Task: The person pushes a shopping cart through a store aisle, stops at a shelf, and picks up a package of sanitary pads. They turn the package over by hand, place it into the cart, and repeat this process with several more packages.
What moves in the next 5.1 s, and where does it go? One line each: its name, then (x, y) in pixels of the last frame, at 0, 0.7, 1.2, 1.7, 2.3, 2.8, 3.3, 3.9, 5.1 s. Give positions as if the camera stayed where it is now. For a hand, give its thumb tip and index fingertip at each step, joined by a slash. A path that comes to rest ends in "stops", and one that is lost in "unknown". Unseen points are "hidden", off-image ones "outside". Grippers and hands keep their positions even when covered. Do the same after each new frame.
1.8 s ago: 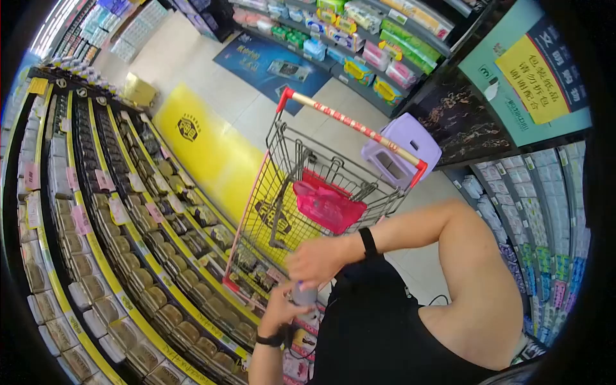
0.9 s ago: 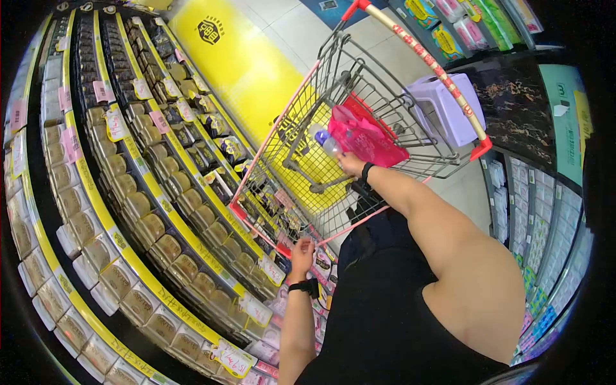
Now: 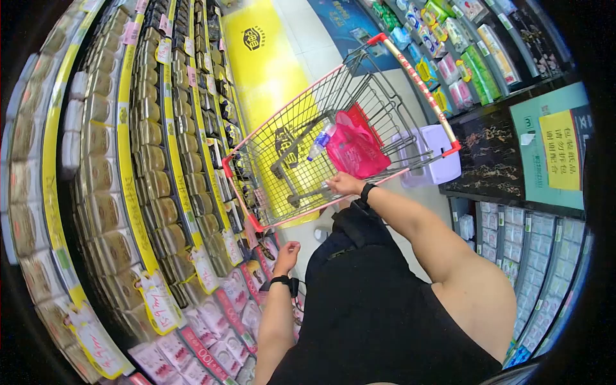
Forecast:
metal shopping cart with red trim: (327, 144) (325, 145) (322, 121) (314, 88) (309, 61) (299, 41) (297, 21) (297, 5) outside
left hand: (299, 245)/(298, 244) (293, 272)/(295, 272) (281, 237)/(259, 232) (303, 163)/(286, 154) (283, 124)/(276, 120) (272, 83)/(264, 86) (264, 53)/(255, 56) (267, 28)/(258, 32) outside
right hand: (326, 185)/(331, 190) (355, 193)/(360, 188) (356, 173)/(359, 168) (345, 118)/(351, 114) (339, 75)/(343, 73) (338, 42)/(342, 41) (326, 17)/(332, 17) outside outside

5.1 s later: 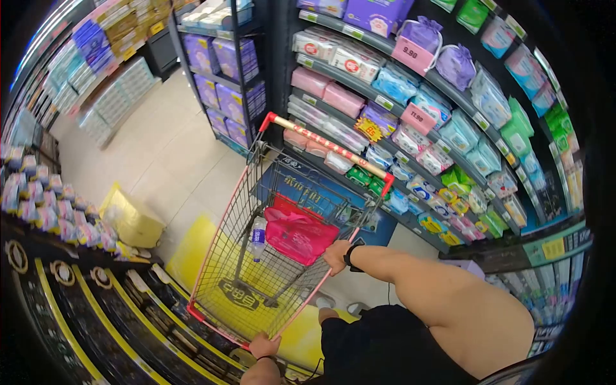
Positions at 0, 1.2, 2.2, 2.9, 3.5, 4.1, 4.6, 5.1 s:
metal shopping cart with red trim: (277, 241) (264, 240) (263, 251) (252, 259) (249, 255) (228, 222) (232, 203) (230, 207)
left hand: (279, 338)/(268, 340) (269, 333)/(256, 331) (268, 332)/(254, 330) (264, 330)/(251, 330) (263, 329)/(250, 328) (245, 309)/(234, 312) (245, 305)/(233, 307) (237, 310)/(231, 311)
right hand: (333, 274)/(335, 261) (321, 266)/(326, 256) (322, 264)/(327, 254) (324, 264)/(326, 252) (316, 263)/(319, 251) (287, 237)/(291, 227) (282, 223)/(282, 219) (280, 223)/(279, 221)

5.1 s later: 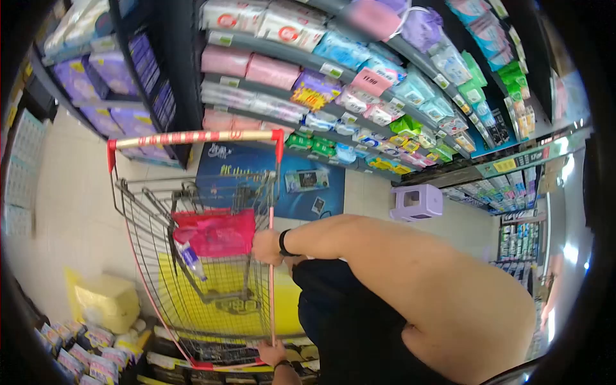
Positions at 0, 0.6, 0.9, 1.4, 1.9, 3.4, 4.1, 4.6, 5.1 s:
metal shopping cart with red trim: (207, 258) (167, 282) (155, 297) (143, 310) (138, 295) (258, 318) (324, 330) (365, 325) (391, 313)
left hand: (275, 340)/(272, 344) (224, 361)/(216, 366) (214, 366)/(205, 366) (209, 362)/(202, 364) (219, 328)/(217, 334) (387, 244)/(386, 243) (437, 249)/(437, 248) (446, 241)/(445, 239) (443, 240)/(441, 238)
right hand: (278, 258)/(273, 254) (228, 295)/(229, 284) (215, 293)/(211, 281) (194, 288)/(191, 275) (182, 253)/(176, 238) (268, 245)/(264, 243) (333, 277)/(321, 281) (375, 276)/(362, 279) (398, 272)/(395, 270)

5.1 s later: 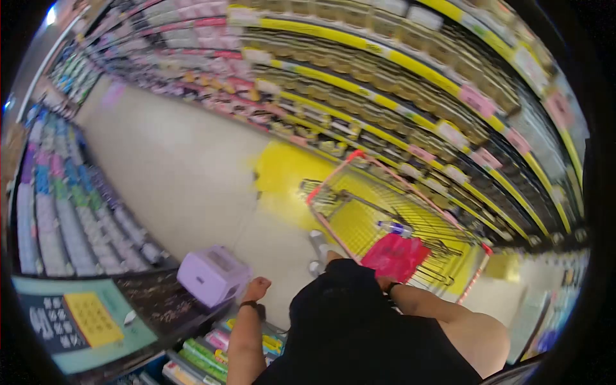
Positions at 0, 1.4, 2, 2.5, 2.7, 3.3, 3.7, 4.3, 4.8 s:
metal shopping cart with red trim: (395, 236) (280, 170) (221, 147) (184, 142) (173, 144) (146, 146) (133, 140) (117, 150) (102, 149)
left hand: (269, 282)/(267, 282) (181, 268)/(182, 271) (143, 227)/(144, 230) (125, 212)/(127, 214) (123, 217)/(124, 219) (111, 230)/(114, 234) (108, 230)/(110, 233) (96, 219)/(98, 221) (114, 229)/(116, 230)
right hand: (375, 288)/(375, 289) (281, 217)/(289, 211) (205, 160)/(208, 155) (168, 157)/(169, 152) (159, 160)/(160, 153) (141, 171)/(141, 166) (126, 164)/(129, 162) (109, 173)/(109, 174) (99, 175)/(100, 174)

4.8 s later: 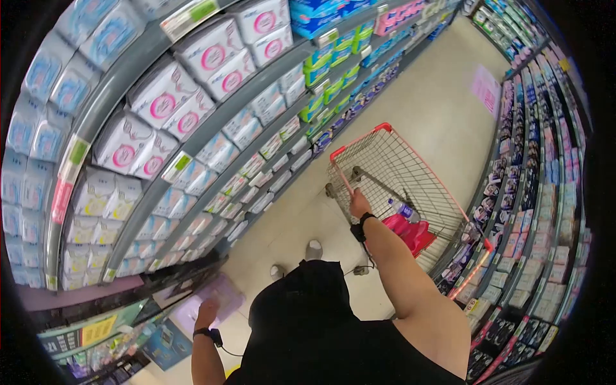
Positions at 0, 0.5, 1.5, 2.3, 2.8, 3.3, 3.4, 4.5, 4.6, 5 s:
metal shopping cart with red trim: (404, 202) (407, 198) (398, 192) (398, 192) (398, 192) (407, 189) (408, 187) (407, 170) stops
left hand: (216, 304)/(217, 303) (217, 301)/(220, 302) (211, 294)/(211, 293) (221, 320)/(220, 320) (235, 315)/(233, 314) (248, 307)/(247, 305) (258, 306)/(256, 306) (265, 294)/(262, 298) (267, 296)/(264, 300) (251, 281)/(248, 281)
right hand: (350, 198)/(354, 196) (371, 211)/(381, 216) (329, 242)/(345, 233) (337, 267)/(344, 269) (347, 270)/(354, 271) (372, 218)/(384, 211) (374, 213)/(382, 214) (370, 175)/(377, 162) (363, 161)/(374, 144) (285, 65)/(292, 24)

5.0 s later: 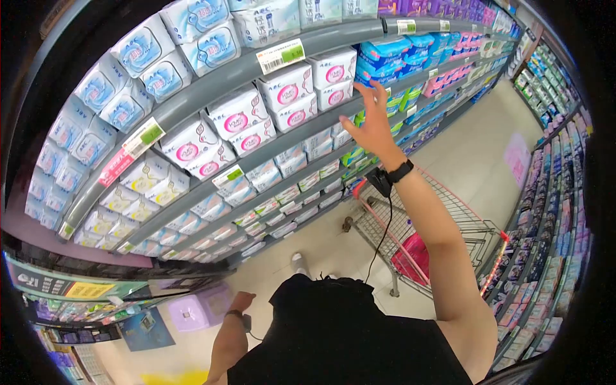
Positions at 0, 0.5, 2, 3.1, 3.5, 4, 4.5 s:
white sanitary pad pack with pink circle: (334, 69) (334, 72) (379, 227) (374, 221) (371, 220) (385, 219) (382, 229)
left hand: (256, 296)/(253, 296) (254, 252)/(251, 256) (370, 219)/(362, 204) (370, 230)/(352, 213) (380, 234)/(361, 208) (388, 232)/(373, 206) (383, 233)/(376, 214)
right hand: (345, 118)/(358, 84) (319, 79)/(333, 50) (403, 249)/(402, 212) (387, 230)/(383, 198) (392, 231)/(383, 197) (399, 235)/(394, 202) (399, 244)/(393, 208)

